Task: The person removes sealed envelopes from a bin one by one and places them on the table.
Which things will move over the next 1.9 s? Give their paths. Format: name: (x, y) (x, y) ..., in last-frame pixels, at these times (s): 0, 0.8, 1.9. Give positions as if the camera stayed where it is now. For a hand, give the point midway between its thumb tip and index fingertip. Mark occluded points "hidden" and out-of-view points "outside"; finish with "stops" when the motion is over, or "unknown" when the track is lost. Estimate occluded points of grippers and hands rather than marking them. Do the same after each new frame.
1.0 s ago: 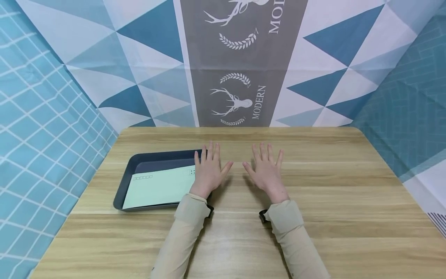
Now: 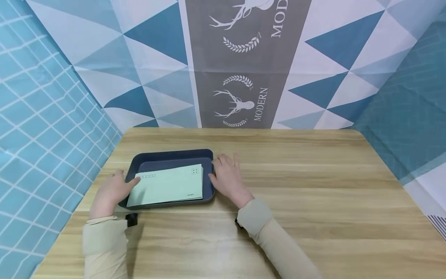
left hand: (126, 176) (118, 188) (118, 187)
right hand: (207, 170) (191, 179) (197, 172)

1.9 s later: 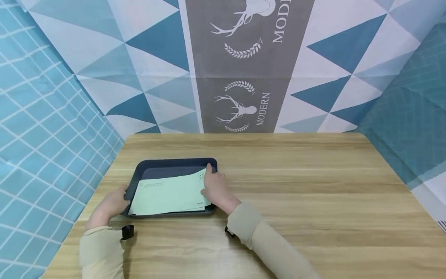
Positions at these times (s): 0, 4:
light green envelope: (170, 194) (190, 156)
right hand: (200, 178) (213, 157)

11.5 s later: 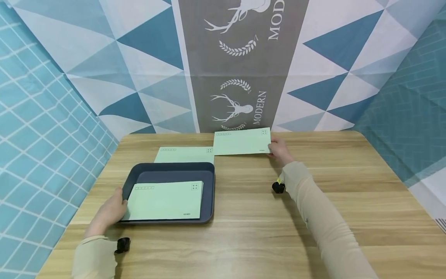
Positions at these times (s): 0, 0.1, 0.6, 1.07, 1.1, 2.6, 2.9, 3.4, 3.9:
right hand: (266, 145) (266, 144) (267, 144) (267, 144) (267, 144) (261, 148) (262, 148) (265, 149) (255, 151)

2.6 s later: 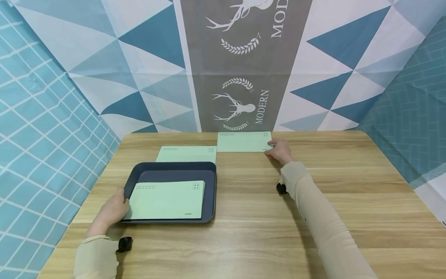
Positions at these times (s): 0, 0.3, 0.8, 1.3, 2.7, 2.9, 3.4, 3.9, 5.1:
right hand: (264, 148) (265, 147) (267, 148) (257, 151) (193, 182) (191, 188) (192, 194) (192, 192) (194, 190)

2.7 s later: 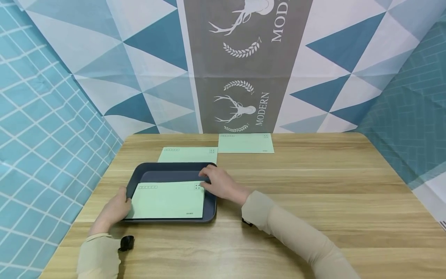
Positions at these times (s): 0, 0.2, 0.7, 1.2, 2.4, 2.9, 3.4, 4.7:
light green envelope: (168, 200) (168, 200) (168, 200) (168, 198) (169, 192) (169, 190) (170, 185) (183, 174)
right hand: (195, 181) (193, 187) (194, 194) (194, 192) (196, 189) (196, 185) (200, 180) (215, 165)

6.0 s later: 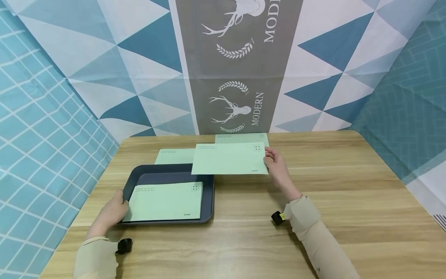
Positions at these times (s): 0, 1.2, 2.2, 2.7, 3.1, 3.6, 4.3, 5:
light green envelope: (230, 159) (251, 159) (245, 165) stops
right hand: (262, 152) (281, 155) (272, 159) (272, 160) (269, 165) (265, 169) (264, 170) (264, 166)

